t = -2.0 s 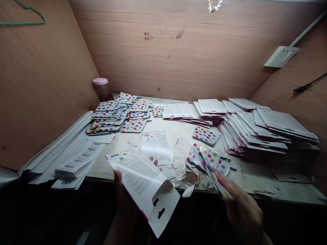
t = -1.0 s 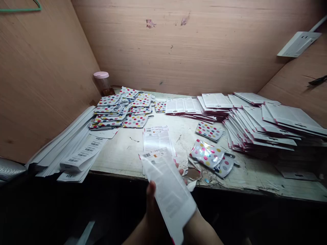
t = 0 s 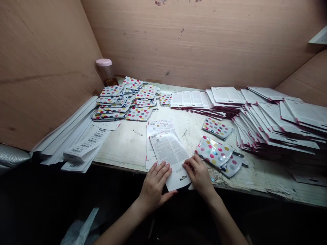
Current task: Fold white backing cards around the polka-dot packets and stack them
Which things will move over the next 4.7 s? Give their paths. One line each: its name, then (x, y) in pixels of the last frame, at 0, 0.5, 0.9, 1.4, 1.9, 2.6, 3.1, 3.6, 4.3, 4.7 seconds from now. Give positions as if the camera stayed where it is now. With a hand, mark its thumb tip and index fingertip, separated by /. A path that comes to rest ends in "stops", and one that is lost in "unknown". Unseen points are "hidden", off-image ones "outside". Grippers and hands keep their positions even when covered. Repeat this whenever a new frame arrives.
white backing card: (171, 158) (175, 160) (172, 151) (178, 113) (192, 99) stops
white backing card: (153, 135) (153, 135) (153, 135) (153, 135) (158, 141) (170, 161) (164, 185) (148, 177) (148, 175) (150, 169)
polka-dot packet: (213, 152) (213, 152) (213, 152) (213, 152) (213, 152) (213, 152) (213, 152) (213, 152) (210, 155) (211, 172)
left hand: (175, 193)/(174, 170) (171, 191)/(175, 178) (163, 177)/(171, 170) (157, 149)/(144, 138) (150, 144)/(143, 143) (174, 197)/(167, 175) unknown
right hand: (186, 163)/(185, 167) (186, 216)/(185, 210) (184, 170)/(181, 170) (195, 124)/(187, 117) (177, 121)/(178, 118) (197, 171)/(187, 165) (195, 204)/(181, 179) (211, 192)/(208, 177) (220, 165)/(209, 153) (223, 184)/(213, 168)

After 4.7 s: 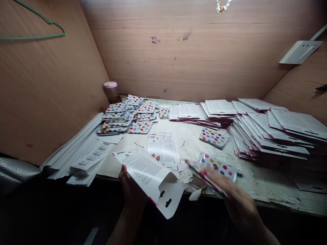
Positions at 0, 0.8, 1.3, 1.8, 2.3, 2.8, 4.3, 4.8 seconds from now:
white backing card: (151, 178) (167, 195) (180, 158) (175, 160) (173, 166) (174, 166) (192, 108) (195, 111)
white backing card: (163, 150) (163, 150) (163, 150) (163, 150) (163, 150) (163, 150) (158, 168) (157, 167)
left hand: (124, 163)/(141, 151) (142, 184)/(166, 165) (163, 175)/(163, 159) (181, 205)/(178, 182) (178, 197)/(177, 182) (175, 196)/(174, 177) (149, 180)/(150, 166) (150, 177)/(143, 178)

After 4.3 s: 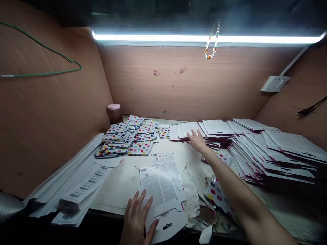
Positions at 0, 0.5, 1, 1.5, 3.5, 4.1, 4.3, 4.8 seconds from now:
white backing card: (161, 199) (160, 198) (159, 196) (161, 214) (141, 243) (141, 230) (142, 228) (140, 222)
polka-dot packet: (219, 197) (219, 197) (219, 197) (219, 197) (223, 218) outside outside outside
left hand: (151, 216)/(152, 197) (152, 211)/(144, 212) (149, 218)/(138, 214) (155, 239)/(150, 222) outside/(144, 195) (117, 227)/(153, 196) (123, 228)/(151, 194) (121, 224)/(153, 193)
right hand: (188, 138)/(184, 134) (190, 193)/(182, 179) (197, 212)/(184, 198) (197, 221)/(184, 203) (235, 239)/(223, 216) outside outside outside

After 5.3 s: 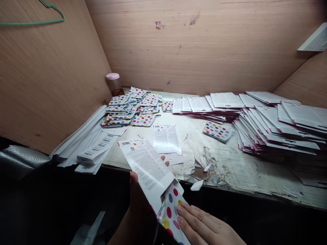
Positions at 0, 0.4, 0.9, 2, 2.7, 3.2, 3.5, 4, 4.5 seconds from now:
white backing card: (149, 174) (152, 174) (169, 175) (172, 167) (172, 168) (175, 165) (172, 159) (178, 153) hidden
polka-dot packet: (173, 214) (181, 205) hidden hidden hidden hidden hidden hidden hidden
left hand: (130, 171)/(159, 157) (136, 176)/(166, 160) (159, 176)/(180, 170) (177, 202)/(177, 175) (178, 202)/(177, 175) (175, 201)/(177, 188) (169, 180)/(173, 174) (165, 170)/(163, 153) (157, 162)/(155, 150)
right hand: (196, 234)/(179, 221) (190, 213)/(174, 198) (176, 202)/(170, 185) (186, 174)/(186, 177) (186, 172)/(186, 175) (187, 209)/(186, 201) (186, 174)/(184, 173) (196, 160)/(188, 150) (195, 112)/(190, 105)

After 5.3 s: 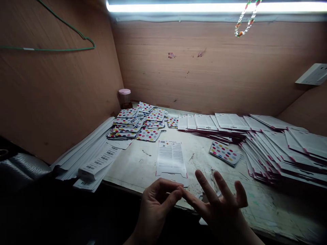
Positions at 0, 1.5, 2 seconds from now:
left hand: (181, 191)/(180, 189) (185, 213)/(187, 199) (186, 205)/(182, 216)

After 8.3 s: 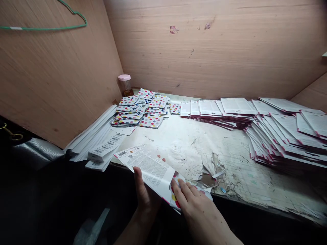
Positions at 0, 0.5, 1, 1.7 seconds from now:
white backing card: (148, 171) (147, 171) (153, 173) (165, 173)
polka-dot packet: (177, 194) (172, 188) (173, 203) (169, 208)
left hand: (134, 165)/(154, 155) (134, 161)/(154, 152) (136, 162)/(166, 153) (145, 157)/(175, 156)
right hand: (191, 202)/(174, 181) (183, 202)/(169, 184) (181, 215)/(172, 192) (179, 216)/(168, 198)

